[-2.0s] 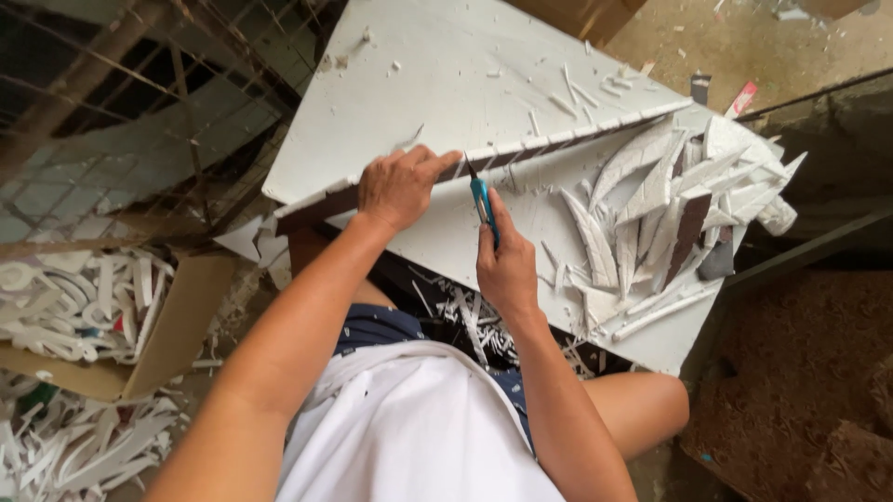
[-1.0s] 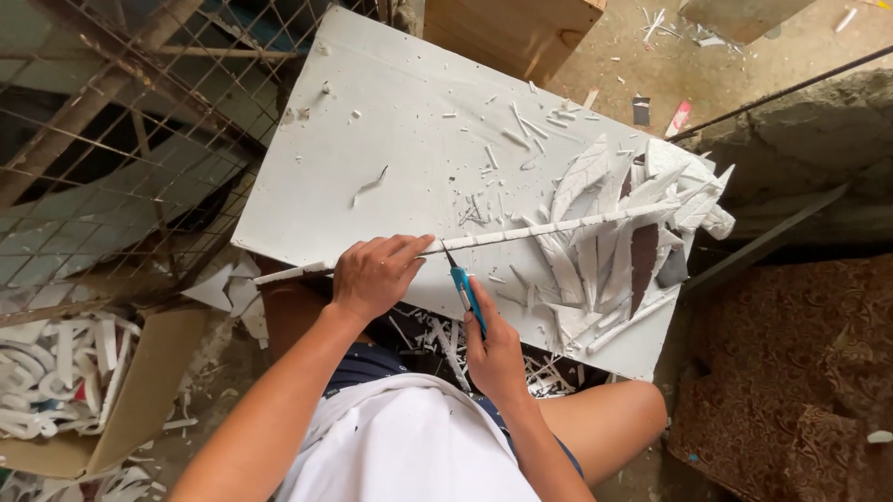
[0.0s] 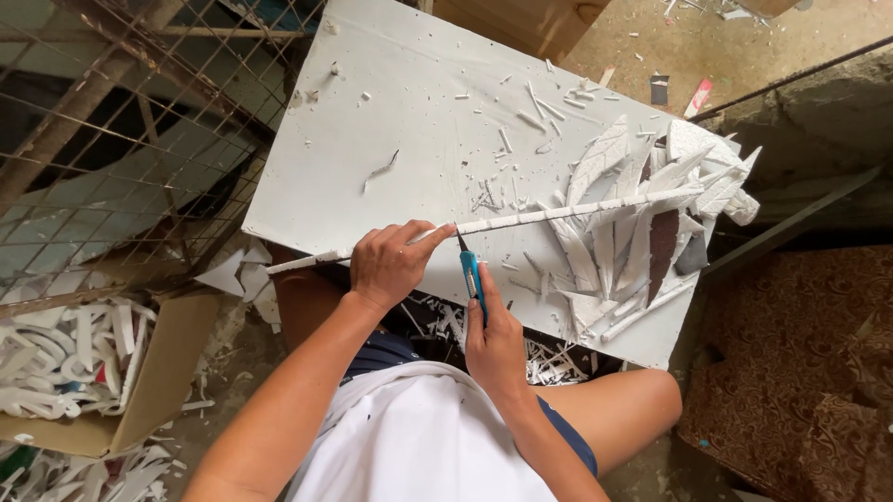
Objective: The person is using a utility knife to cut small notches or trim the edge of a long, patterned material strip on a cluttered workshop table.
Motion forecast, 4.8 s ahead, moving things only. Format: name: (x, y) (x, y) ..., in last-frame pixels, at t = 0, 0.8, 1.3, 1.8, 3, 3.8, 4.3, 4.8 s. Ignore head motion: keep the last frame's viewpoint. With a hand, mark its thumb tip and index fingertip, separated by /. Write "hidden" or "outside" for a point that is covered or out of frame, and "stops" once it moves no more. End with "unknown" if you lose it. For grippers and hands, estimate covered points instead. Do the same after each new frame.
blue utility knife: (472, 275) (470, 268) (474, 269) (461, 271) (464, 266) (473, 254) (475, 248) (458, 266)
left hand: (430, 241)/(453, 230) (435, 246)/(438, 230) (433, 238)/(436, 227) (439, 232)/(442, 228) (437, 229)/(442, 224) (432, 222)/(445, 215) stops
right hand: (476, 304)/(481, 266) (476, 294)/(477, 261) (478, 298)/(480, 259) (466, 304)/(467, 264) (462, 303)/(457, 260) (478, 276)/(479, 250) (482, 271)/(481, 246) (460, 291)/(463, 256)

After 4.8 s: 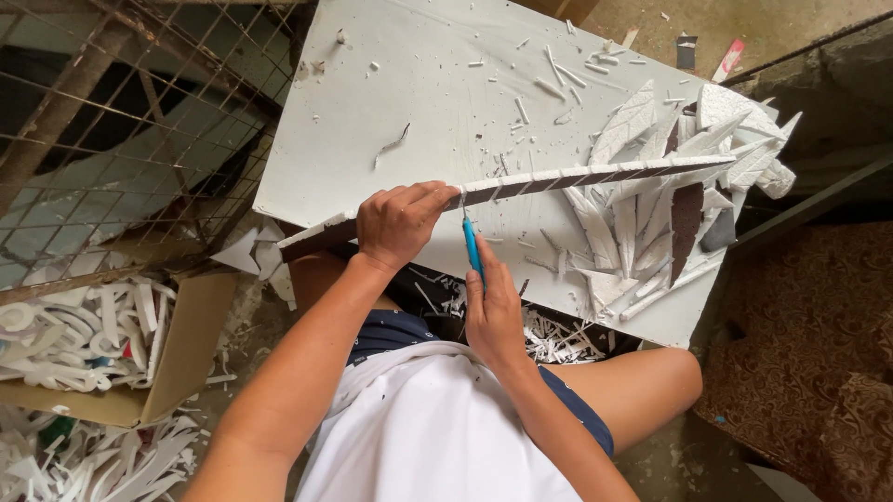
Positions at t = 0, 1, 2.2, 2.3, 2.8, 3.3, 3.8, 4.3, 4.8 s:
blue utility knife: (472, 245) (554, 261) (563, 227) (542, 229) (482, 228) (481, 229) (483, 231) (482, 227) (480, 220)
long brown foam strip with white grooves: (504, 187) (514, 161) (505, 159) (505, 160) (509, 167) stops
left hand: (445, 200)/(452, 194) (430, 189)/(447, 177) (421, 183)/(424, 163) (424, 185)/(428, 167) (441, 193)/(446, 179) (441, 196)/(446, 182) stops
right hand: (474, 272)/(477, 236) (535, 266)/(541, 260) (554, 251)/(537, 256) (539, 257)/(538, 229) (486, 255)/(489, 216) (486, 256)/(489, 219) (489, 259)/(493, 220) (491, 250)/(489, 218) (489, 240)/(482, 211)

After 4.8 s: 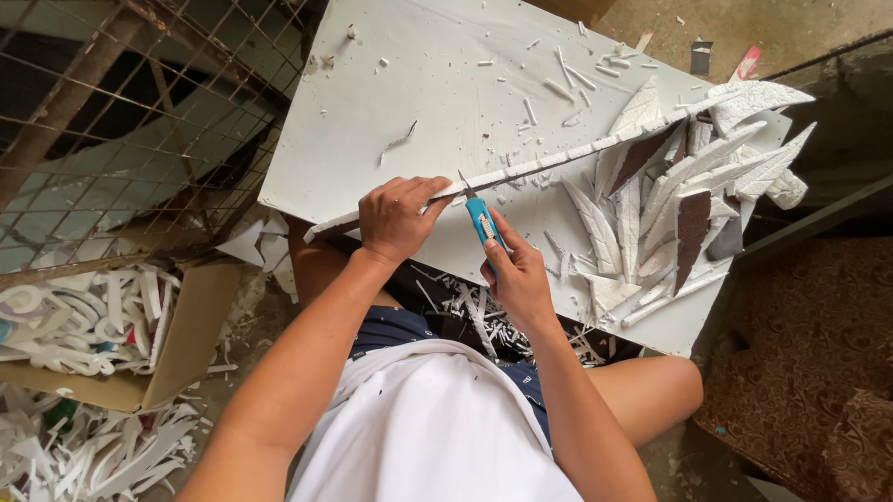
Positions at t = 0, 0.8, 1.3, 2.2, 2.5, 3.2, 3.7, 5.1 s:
blue utility knife: (483, 222) (474, 232) (476, 228) (477, 223) (495, 209) (485, 221) (519, 242) (552, 280)
long brown foam strip with white grooves: (518, 172) (522, 166) (525, 167) (523, 166) (524, 163) (524, 163) (523, 150) (522, 126)
left hand: (446, 200)/(446, 185) (448, 191)/(452, 185) (450, 190)/(454, 185) (449, 188)/(454, 180) (449, 188)/(453, 180) (445, 184)/(457, 171) (422, 185)/(424, 150) (415, 175)/(428, 154)
right hand: (491, 242)/(485, 212) (484, 271)/(477, 220) (479, 263)/(473, 217) (475, 256)/(467, 210) (496, 251)/(499, 205) (493, 242)/(489, 224) (513, 258)/(511, 240) (547, 296)/(544, 281)

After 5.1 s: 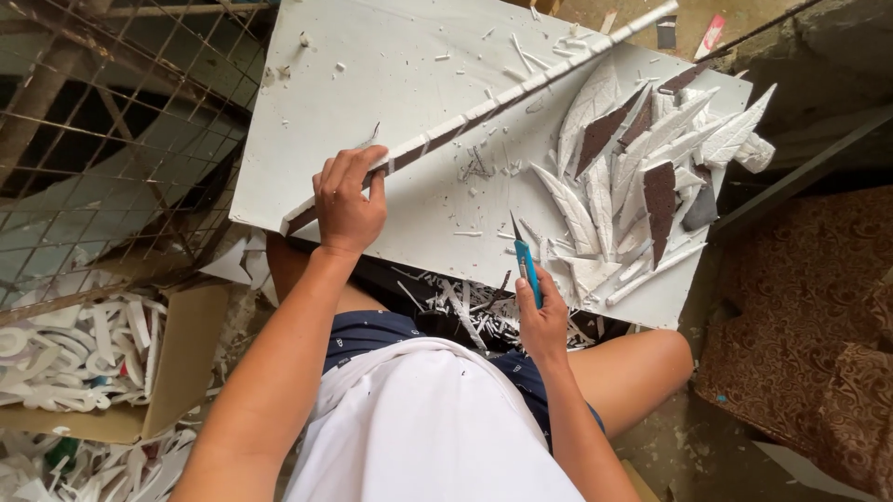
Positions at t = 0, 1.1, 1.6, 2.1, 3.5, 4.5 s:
blue utility knife: (526, 265) (445, 203) (455, 241) (454, 242) (460, 232) (439, 238)
long brown foam strip with white grooves: (477, 114) (493, 129) (493, 154) (488, 159) (493, 158) (494, 154)
left hand: (378, 174)/(386, 151) (412, 173)/(402, 163) (419, 217)/(412, 205) (411, 216)/(407, 202) (416, 212)/(408, 202) (408, 204)/(412, 203)
right hand: (523, 281)/(519, 267) (452, 230)/(452, 190) (462, 268)/(462, 225) (459, 270)/(464, 226) (471, 257)/(465, 218) (444, 276)/(435, 229)

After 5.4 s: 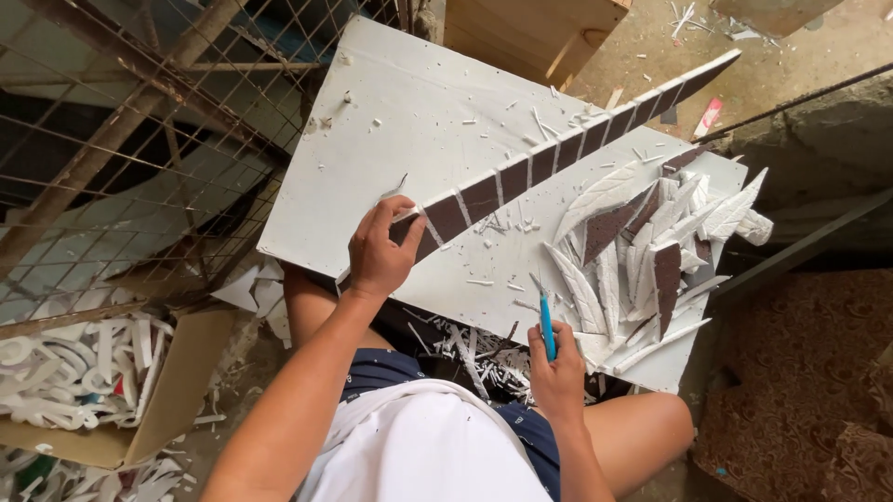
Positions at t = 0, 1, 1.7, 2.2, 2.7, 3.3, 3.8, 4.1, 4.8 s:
blue utility knife: (546, 323) (548, 294) (594, 305) (638, 292) (632, 261) (585, 325) (565, 328) (540, 285) (494, 249)
long brown foam strip with white grooves: (527, 170) (570, 151) (514, 155) (522, 284) (470, 215) (510, 201) (512, 196) (525, 197) (529, 199)
left hand: (421, 220)/(411, 209) (471, 216)/(480, 224) (470, 238)/(467, 237) (415, 263)/(422, 201) (404, 249)/(393, 233) (441, 239)/(441, 218) (440, 235)/(442, 215) (440, 242)/(447, 220) (365, 289)/(355, 274)
right hand: (535, 332)/(534, 339) (513, 295)/(532, 296) (564, 327)/(582, 315) (653, 315)/(653, 298) (595, 262)/(613, 256) (567, 336)/(569, 325) (554, 341)/(552, 326) (528, 303)/(531, 278) (491, 268)/(493, 247)

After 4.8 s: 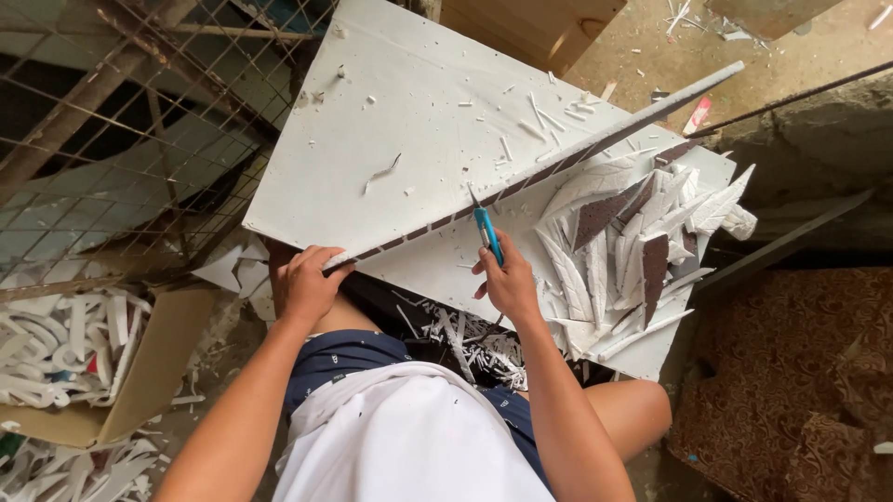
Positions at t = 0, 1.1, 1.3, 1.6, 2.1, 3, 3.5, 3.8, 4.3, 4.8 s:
blue utility knife: (487, 231) (438, 259) (436, 260) (439, 267) (439, 275) (441, 280) (436, 282) (437, 282) (441, 270) (456, 270)
long brown foam strip with white grooves: (523, 184) (561, 169) (564, 169) (565, 170) (570, 171) (565, 159) (569, 164) (577, 166) (573, 171) (569, 169)
left hand: (354, 269)/(344, 253) (405, 227)/(394, 218) (407, 228)/(396, 219) (406, 234)/(397, 222) (406, 240)/(399, 230) (410, 240)/(405, 224) (405, 235)/(404, 224) (404, 235)/(404, 229) (412, 244)/(411, 231) (414, 236)/(402, 221)
right hand: (484, 251)/(486, 230) (441, 284)/(443, 244) (439, 285)/(439, 244) (444, 293)/(444, 251) (447, 302)/(444, 258) (451, 323)/(440, 268) (446, 327)/(437, 271) (447, 326)/(437, 271) (447, 319)/(430, 260) (467, 307)/(467, 258)

